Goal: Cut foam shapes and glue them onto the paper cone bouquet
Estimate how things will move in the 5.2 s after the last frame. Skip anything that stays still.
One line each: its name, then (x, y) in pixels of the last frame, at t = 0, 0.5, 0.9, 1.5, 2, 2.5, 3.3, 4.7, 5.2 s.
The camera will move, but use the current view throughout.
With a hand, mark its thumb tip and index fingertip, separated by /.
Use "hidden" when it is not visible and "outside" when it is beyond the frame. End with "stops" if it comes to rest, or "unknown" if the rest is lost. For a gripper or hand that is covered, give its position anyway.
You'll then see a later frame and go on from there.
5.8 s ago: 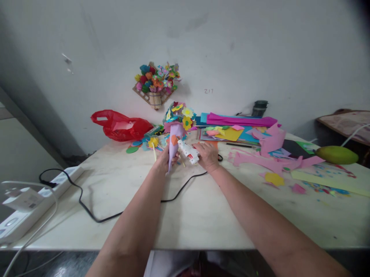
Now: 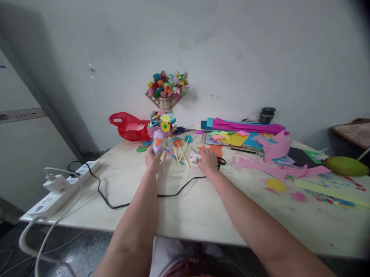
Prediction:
purple paper cone flower bouquet: (160, 134) (156, 137) (156, 137) (156, 138) (158, 131) (164, 130) (163, 139) (169, 142) (169, 143)
white hot glue gun: (195, 158) (199, 156) (199, 156) (199, 156) (199, 156) (199, 156) (199, 156) (199, 156) (207, 156)
yellow flower on a stick: (162, 145) (162, 145) (162, 145) (172, 138) (170, 141) (171, 143) (173, 147) (175, 154) (175, 154)
left hand: (162, 150)/(158, 151) (159, 152)/(156, 153) (157, 154)/(153, 155) (157, 154)/(152, 155) (157, 151)/(150, 147) (162, 150)/(158, 150) (165, 154)/(160, 154) (167, 155)/(161, 154) (168, 157)/(160, 153)
right hand: (200, 158)/(198, 153) (164, 170)/(163, 169) (154, 165)/(154, 165) (166, 152)/(168, 151) (163, 152)/(162, 148) unknown

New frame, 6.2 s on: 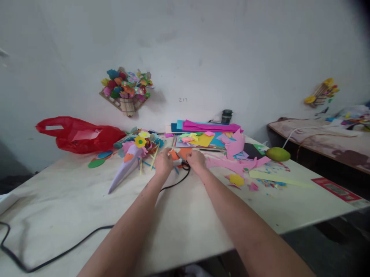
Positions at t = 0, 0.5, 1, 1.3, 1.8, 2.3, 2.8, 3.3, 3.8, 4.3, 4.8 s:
white hot glue gun: (175, 162) (161, 167) (165, 163) (165, 163) (165, 163) (165, 163) (165, 163) hidden hidden hidden hidden
blue craft sheet: (217, 141) (217, 141) (217, 141) (217, 141) (217, 141) (220, 135) (222, 129) (182, 129) (170, 142) stops
left hand: (169, 155)/(170, 149) (179, 153)/(181, 155) (193, 149)/(188, 145) (194, 150)/(190, 144) (194, 151)/(190, 145) (194, 150)/(190, 145) (193, 148)/(191, 144) (179, 136)/(185, 140) (169, 148)/(167, 144) (169, 151)/(169, 150) unknown
right hand: (189, 154)/(189, 156) (192, 154)/(190, 155) (206, 148)/(205, 148) (217, 146)/(216, 146) unknown

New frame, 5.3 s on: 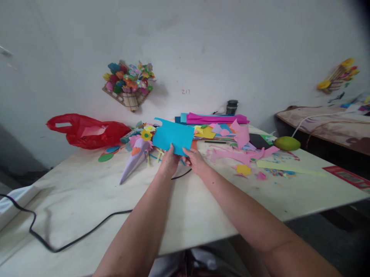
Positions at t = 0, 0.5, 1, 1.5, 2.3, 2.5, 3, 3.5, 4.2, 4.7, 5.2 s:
left hand: (173, 142)/(182, 147) (185, 150)/(182, 145) (181, 146)/(178, 146) (174, 143)/(174, 145) (181, 145)/(179, 147) (181, 145)/(177, 149) (179, 143)/(176, 143) (176, 142)/(174, 143) (178, 143)/(176, 144) (174, 141)/(174, 144) (175, 140)/(175, 147)
right hand: (181, 148)/(184, 154) (186, 147)/(193, 152) (183, 150)/(187, 153) (182, 148)/(189, 147) (182, 149)/(186, 152) (182, 150)/(184, 152) (185, 147)/(186, 151) (184, 147)/(186, 149) (185, 147)/(189, 141) (185, 147)/(193, 139) (182, 148)/(184, 152)

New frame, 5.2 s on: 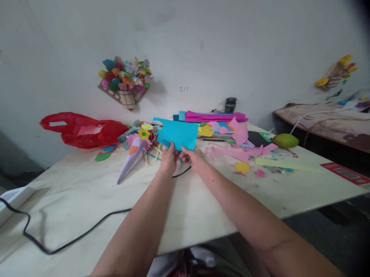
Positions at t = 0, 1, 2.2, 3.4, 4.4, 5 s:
blue craft sheet: (177, 135) (177, 134) (148, 131) (158, 135) (150, 139) (153, 141)
black-handled scissors: hidden hidden (190, 156) (191, 146) (180, 149) (177, 151)
left hand: (173, 139)/(173, 146) (166, 138)/(172, 139) (162, 135)/(161, 136) (172, 140)/(169, 142) (169, 137)/(171, 143) (171, 138)/(172, 144)
right hand: (181, 146)/(183, 150) (183, 143)/(183, 150) (194, 149)/(192, 149) (184, 141)/(186, 141) (174, 146)/(175, 152) (171, 150)/(173, 155)

